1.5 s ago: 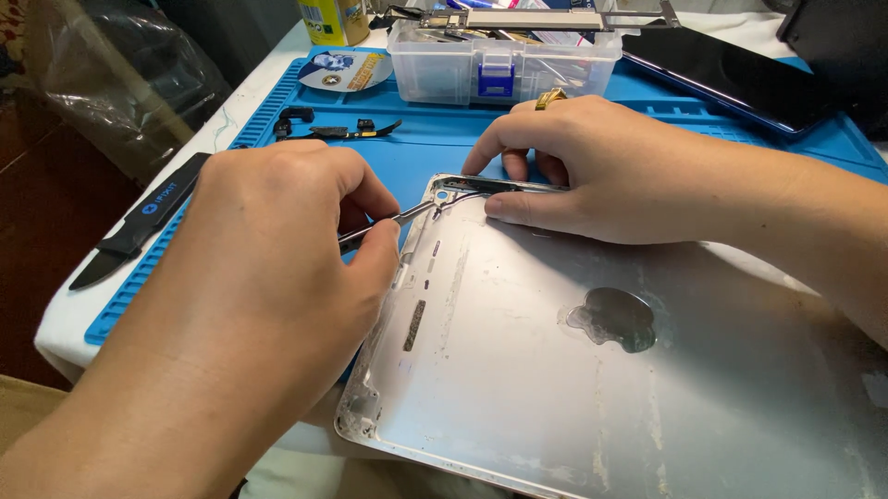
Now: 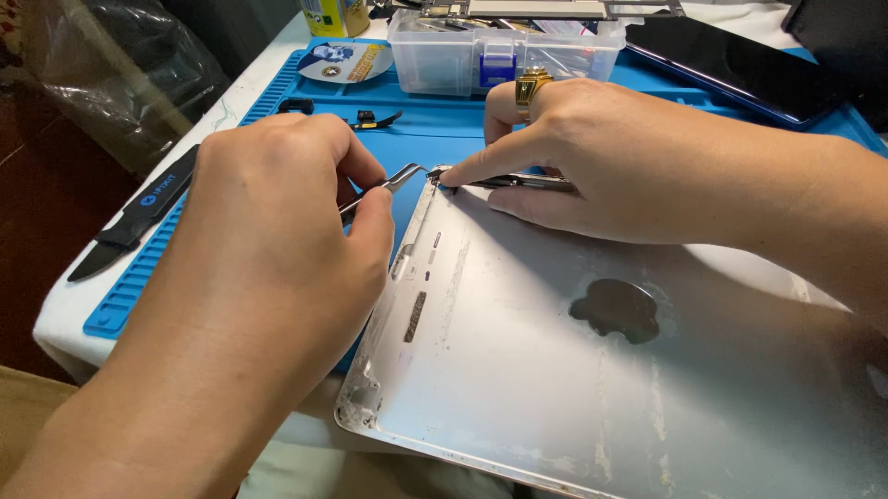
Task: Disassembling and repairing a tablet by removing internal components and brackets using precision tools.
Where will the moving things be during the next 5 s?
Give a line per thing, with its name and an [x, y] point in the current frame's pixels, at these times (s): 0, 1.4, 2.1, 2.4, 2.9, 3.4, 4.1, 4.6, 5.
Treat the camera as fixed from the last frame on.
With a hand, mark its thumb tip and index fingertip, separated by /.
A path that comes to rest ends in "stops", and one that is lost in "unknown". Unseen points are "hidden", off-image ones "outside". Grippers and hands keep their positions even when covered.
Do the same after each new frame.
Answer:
silver tablet back housing: [617, 326] [617, 326] [617, 326] [617, 326] [617, 326] [628, 318] [672, 308] [775, 316] [826, 315]
curved metal tweezers: [364, 202] [374, 206] [364, 202] [346, 208] [408, 156] [390, 115] [304, 85] [346, 166] [351, 149]
left hand: [372, 201]/[367, 197] [372, 205]/[380, 214] [363, 204]/[357, 209] [356, 208]/[347, 209] [421, 201]/[404, 211] [435, 177]/[432, 175] [415, 56]/[440, 75] [418, 124]/[486, 150] [439, 74]/[511, 110]
right hand: [510, 196]/[458, 183] [508, 200]/[453, 187] [516, 196]/[444, 193] [509, 191]/[444, 196] [515, 195]/[446, 184] [478, 161]/[470, 160] [454, 69]/[455, 123] [491, 129]/[509, 199] [511, 87]/[579, 145]

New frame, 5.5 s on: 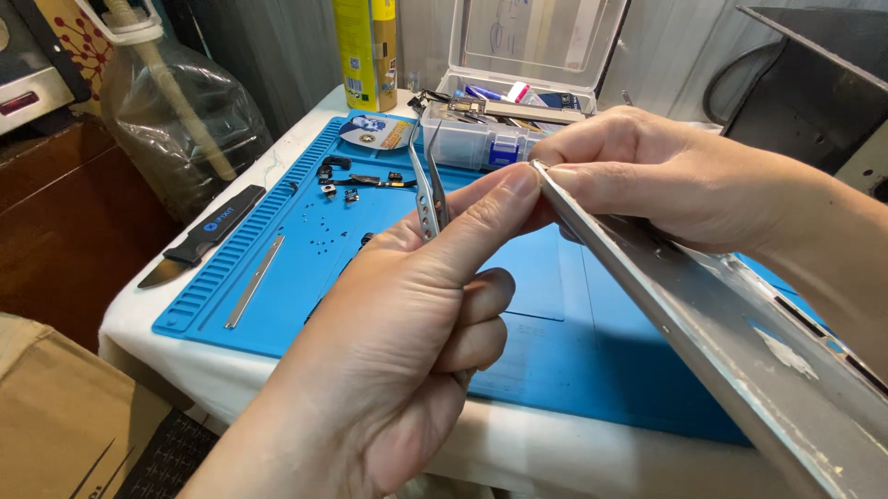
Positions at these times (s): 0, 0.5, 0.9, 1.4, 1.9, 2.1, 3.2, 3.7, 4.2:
silver tablet back housing: [756, 358] [745, 357] [680, 354] [657, 352] [672, 366] [669, 368] stops
curved metal tweezers: [431, 208] [423, 214] [323, 174] [426, 190] [464, 206] stops
black precision screwdriver: [343, 284] [343, 284] [343, 284] [343, 284] [368, 277] [376, 274] [238, 173] [237, 169] [416, 214]
left hand: [512, 182]/[550, 195] [503, 196]/[539, 209] [372, 179]/[374, 223] [423, 209]/[428, 188] [381, 226]/[347, 231] [366, 283]/[337, 311] [204, 158]/[210, 155] [212, 157]/[217, 163] [393, 211]/[340, 151]
right hand: [550, 185]/[595, 224] [542, 195]/[566, 242] [506, 212]/[542, 253] [528, 207]/[549, 239] [547, 215]/[547, 235] [561, 237]/[561, 229] unknown

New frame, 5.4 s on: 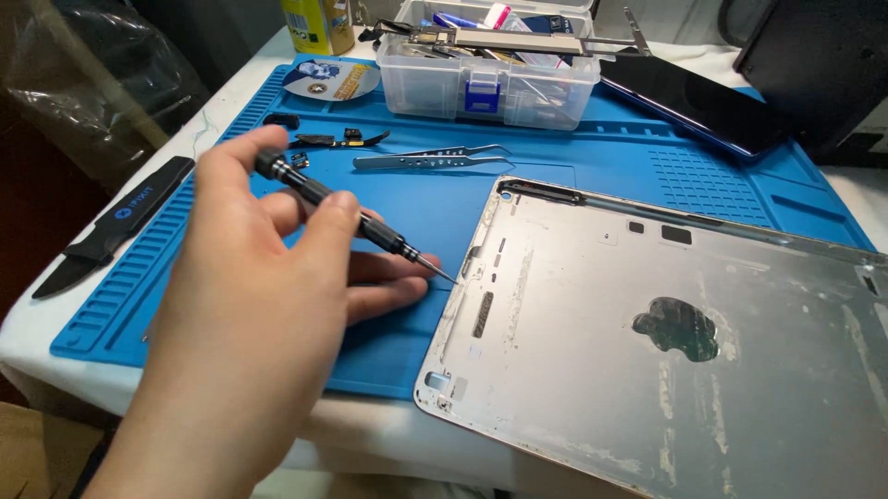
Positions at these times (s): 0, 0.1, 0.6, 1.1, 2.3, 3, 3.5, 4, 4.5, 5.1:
silver tablet back housing: [676, 337] [676, 337] [596, 243] [503, 135] [562, 161] [559, 158] [561, 156] [567, 159] [566, 153] [559, 148]
black precision screwdriver: [347, 215] [364, 229] [280, 280] [236, 263] [390, 202] [394, 210] [395, 207] [407, 209] [415, 207] [434, 210]
left hand: [339, 199]/[272, 134] [350, 210]/[281, 143] [261, 274]/[203, 204] [196, 252]/[150, 212] [376, 176]/[289, 69] [398, 183]/[317, 67] [411, 189]/[337, 67] [437, 191]/[368, 61] [437, 200]/[370, 65] [430, 193]/[372, 49]

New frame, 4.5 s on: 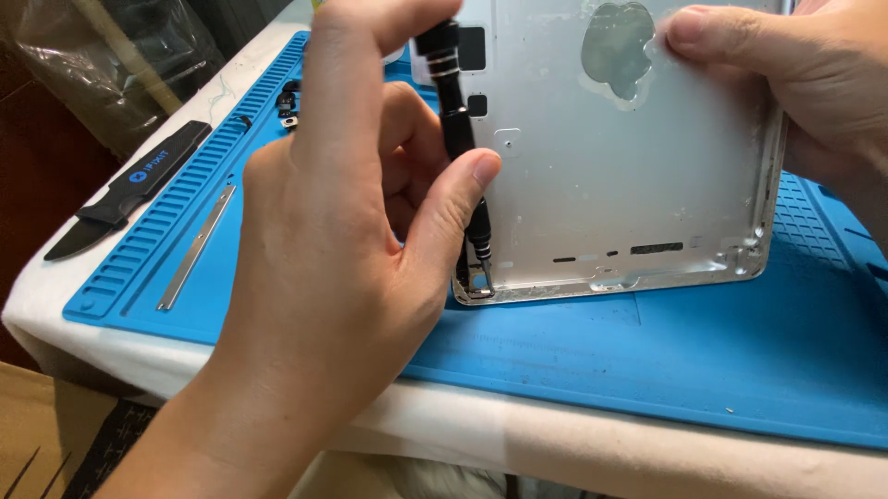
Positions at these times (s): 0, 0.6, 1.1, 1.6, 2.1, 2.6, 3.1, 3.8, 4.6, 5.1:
silver tablet back housing: [613, 111] [607, 105] [607, 102] [603, 87] [646, 73] outside [649, 2] [651, 17] [646, 29] [640, 30]
black precision screwdriver: [462, 150] [483, 153] [491, 149] [471, 142] [364, 165] outside [97, 31] [188, 59] [276, 95] [406, 59]
left hand: [488, 141]/outside [481, 133]/outside [519, 135]/outside [480, 171]/outside [381, 170]/[270, 33] outside [117, 35]/outside [205, 56]/outside [296, 90]/outside [411, 70]/outside
right hand: [680, 27]/[662, 43] [664, 22]/[665, 20] [664, 21]/[667, 4] [670, 20]/outside [720, 179]/[721, 47] [739, 97]/outside [740, 100]/outside [745, 98]/outside [742, 92]/outside [733, 91]/outside

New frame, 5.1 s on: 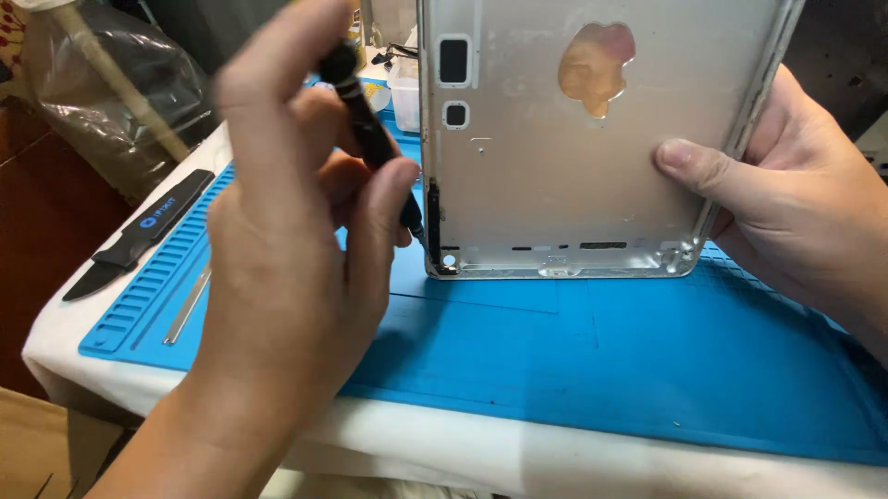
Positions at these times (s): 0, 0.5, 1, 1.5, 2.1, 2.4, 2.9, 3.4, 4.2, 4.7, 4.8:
black precision screwdriver: [380, 150] [408, 173] [419, 169] [422, 163] [419, 157] [418, 158] [425, 157] [414, 157] [421, 165] [236, 102] [224, 108]
left hand: [387, 153]/[303, 11] [428, 178]/[376, 33] [431, 179]/[403, 39] [445, 173]/[434, 50] [432, 150]/[435, 53] [443, 156]/[440, 61] [455, 155]/[444, 63] [427, 145]/[434, 50] [445, 157]/[445, 55] [230, 50]/outside [193, 115]/[177, 89]
right hand: [675, 161]/[662, 71] [667, 164]/[649, 77] [668, 160]/[652, 71] [668, 160]/[651, 67] [667, 157]/[653, 72] [667, 158]/[652, 68] [666, 159]/[648, 65] [667, 155]/[652, 64] [665, 157]/[650, 72] [670, 154]/[644, 79] [670, 148]/[643, 94]

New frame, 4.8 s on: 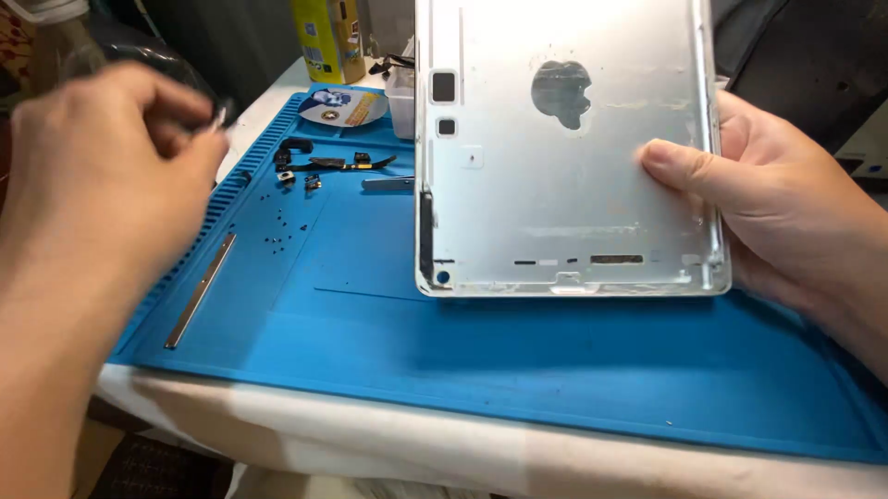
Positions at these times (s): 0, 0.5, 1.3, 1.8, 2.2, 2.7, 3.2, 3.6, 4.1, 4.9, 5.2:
silver tablet back housing: [565, 118] [561, 119] [566, 120] [563, 120] [563, 119] [493, 165] [581, 314] [586, 350] [560, 320] [558, 322] [545, 316]
black precision screwdriver: [219, 122] [213, 165] [202, 241] stops
left hand: [189, 128]/[174, 103] [279, 184]/[285, 201] [421, 215]/[432, 256] [391, 194]/[404, 225] [360, 181]/[375, 202] [204, 171]/[223, 183] [356, 199]/[364, 217] [398, 273]/[380, 252] [379, 245]/[376, 233] [390, 237]/[374, 212] [444, 393]/[414, 292]
right hand: [652, 156]/[626, 104] [653, 152]/[628, 88] [664, 148]/[642, 118] [663, 148]/[639, 137] [661, 149]/[635, 150] [678, 141]/[656, 137] [720, 286]/[722, 206] [753, 289]/[742, 237] [733, 259]/[728, 228] [734, 262]/[728, 232] [680, 416]/[653, 268]

